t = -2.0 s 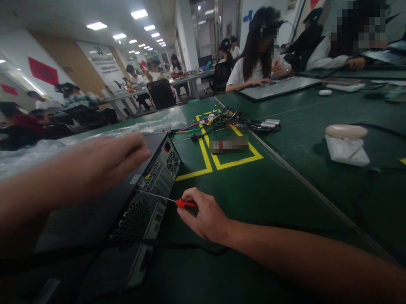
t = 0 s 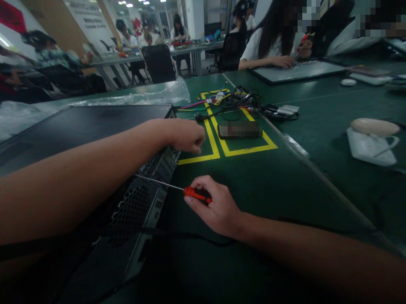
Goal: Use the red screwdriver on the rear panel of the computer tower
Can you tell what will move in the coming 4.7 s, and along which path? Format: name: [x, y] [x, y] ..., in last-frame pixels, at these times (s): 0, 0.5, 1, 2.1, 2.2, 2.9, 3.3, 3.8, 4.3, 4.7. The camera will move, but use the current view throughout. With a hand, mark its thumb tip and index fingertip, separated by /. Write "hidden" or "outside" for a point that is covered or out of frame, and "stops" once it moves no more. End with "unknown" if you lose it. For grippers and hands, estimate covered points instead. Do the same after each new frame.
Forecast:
left hand: [199, 152]/[194, 150] [202, 152]/[193, 151] [203, 151]/[195, 151] [198, 152]/[193, 150] [198, 152]/[194, 150] [203, 143]/[197, 147] [205, 143]/[198, 145] [202, 149]/[196, 149] [200, 153]/[200, 148] [199, 152]/[197, 150]

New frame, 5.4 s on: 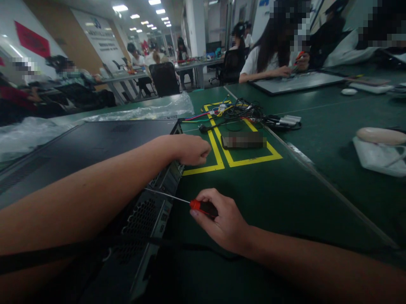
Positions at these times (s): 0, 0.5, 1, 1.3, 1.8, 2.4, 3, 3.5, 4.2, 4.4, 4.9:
left hand: [205, 161]/[201, 162] [208, 158]/[202, 159] [210, 154]/[205, 153] [210, 152]/[205, 151] [211, 151]/[205, 151] [207, 158]/[203, 158] [207, 155]/[204, 156] [208, 154]/[204, 155] [208, 155]/[204, 156] [208, 156]/[203, 157] [201, 156]/[199, 152]

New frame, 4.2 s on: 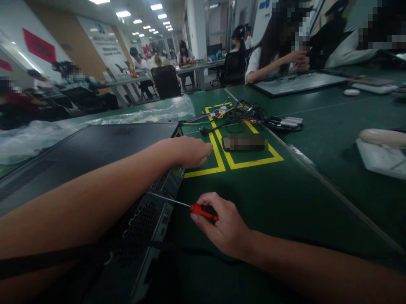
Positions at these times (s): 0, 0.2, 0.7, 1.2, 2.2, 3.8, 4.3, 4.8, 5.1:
left hand: [208, 157]/[205, 159] [208, 158]/[204, 159] [201, 158]/[200, 155] [201, 163]/[204, 156] [218, 171]/[220, 166] [215, 159]/[219, 152] unknown

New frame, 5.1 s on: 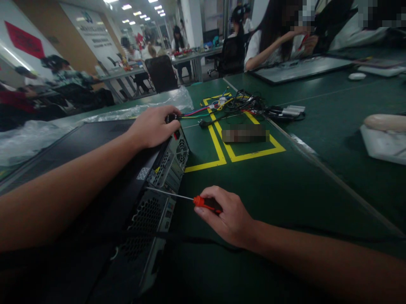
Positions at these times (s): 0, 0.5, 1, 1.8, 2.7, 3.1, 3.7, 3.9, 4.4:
left hand: [180, 122]/[182, 116] [179, 133]/[175, 136] [175, 137]/[167, 144] [174, 137]/[165, 144] [176, 138]/[162, 146] stops

